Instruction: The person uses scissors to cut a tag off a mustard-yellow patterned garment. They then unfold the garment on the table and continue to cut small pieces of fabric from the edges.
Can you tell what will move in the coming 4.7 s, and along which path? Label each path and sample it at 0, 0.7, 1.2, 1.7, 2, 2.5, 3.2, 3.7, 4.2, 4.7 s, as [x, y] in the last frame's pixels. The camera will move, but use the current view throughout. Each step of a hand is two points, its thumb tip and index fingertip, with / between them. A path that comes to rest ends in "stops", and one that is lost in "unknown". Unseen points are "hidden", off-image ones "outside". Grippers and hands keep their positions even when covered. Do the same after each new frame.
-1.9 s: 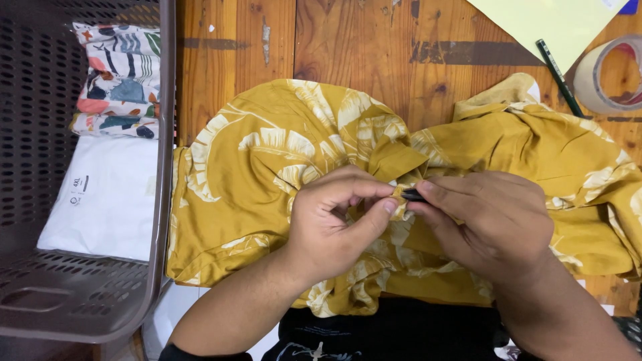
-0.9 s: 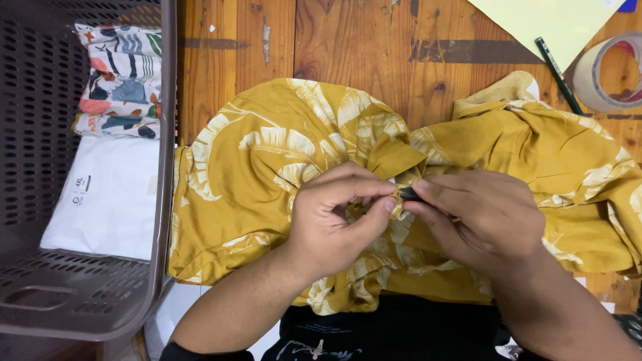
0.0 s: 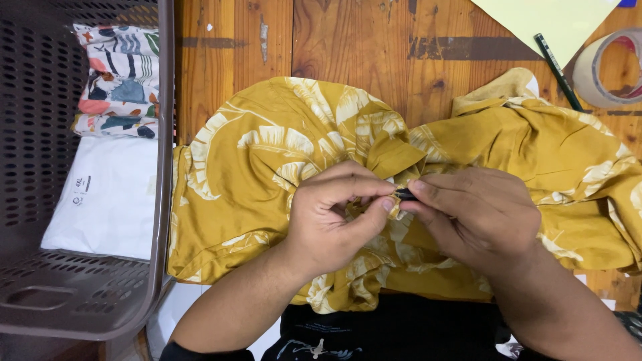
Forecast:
mustard-yellow leaf-patterned garment: [395, 193] [400, 195] [406, 199] [407, 203] [403, 204] [397, 199] [413, 200] [394, 196] [400, 199] [400, 201]
small black thread snips: [417, 196] [466, 194] [475, 173] [458, 201] [469, 163] [458, 154] [522, 134] [496, 216] [461, 222] [463, 213]
left hand: [393, 199]/[395, 187] [389, 196]/[393, 184] [383, 210]/[392, 194] [391, 191]/[375, 139] [375, 183]/[372, 150] [375, 170]/[381, 180] [397, 210]/[398, 167] [388, 196]/[392, 204] [391, 193]/[394, 201] [389, 191]/[391, 190]
right hand: [403, 203]/[414, 187] [427, 200]/[429, 154] [433, 161]/[429, 150] [412, 193]/[415, 190] [415, 173]/[420, 144] [432, 162]/[429, 171] [493, 141]/[495, 166] [440, 187]/[445, 179] [407, 197]/[406, 186] [408, 200]/[412, 196]

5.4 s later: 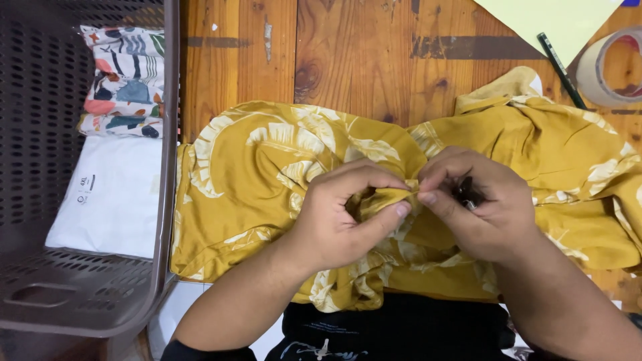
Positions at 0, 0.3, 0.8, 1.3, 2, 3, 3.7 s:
small black thread snips: [465, 192] [478, 192] [440, 200] [435, 198] [433, 200] [433, 201] [448, 194]
left hand: [406, 206]/[406, 191] [402, 198]/[404, 190] [387, 186]/[389, 176] [391, 188]/[395, 176] [393, 192]/[396, 179] stops
right hand: [424, 193]/[428, 190] [440, 192]/[446, 162] [417, 209]/[419, 177] [410, 207]/[413, 184] [408, 210]/[415, 186] [405, 213]/[415, 189] [419, 201]/[426, 181]

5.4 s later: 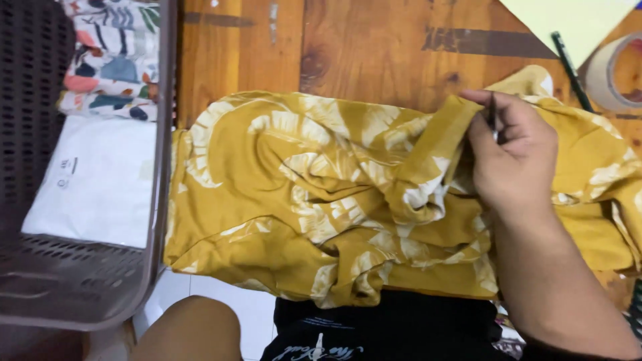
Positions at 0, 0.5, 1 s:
mustard-yellow leaf-patterned garment: [401, 196] [406, 195] [386, 197]
small black thread snips: [494, 118] [522, 150] [459, 181]
right hand: [476, 112]/[467, 95] [469, 129]/[493, 142] [419, 205]/[422, 167]

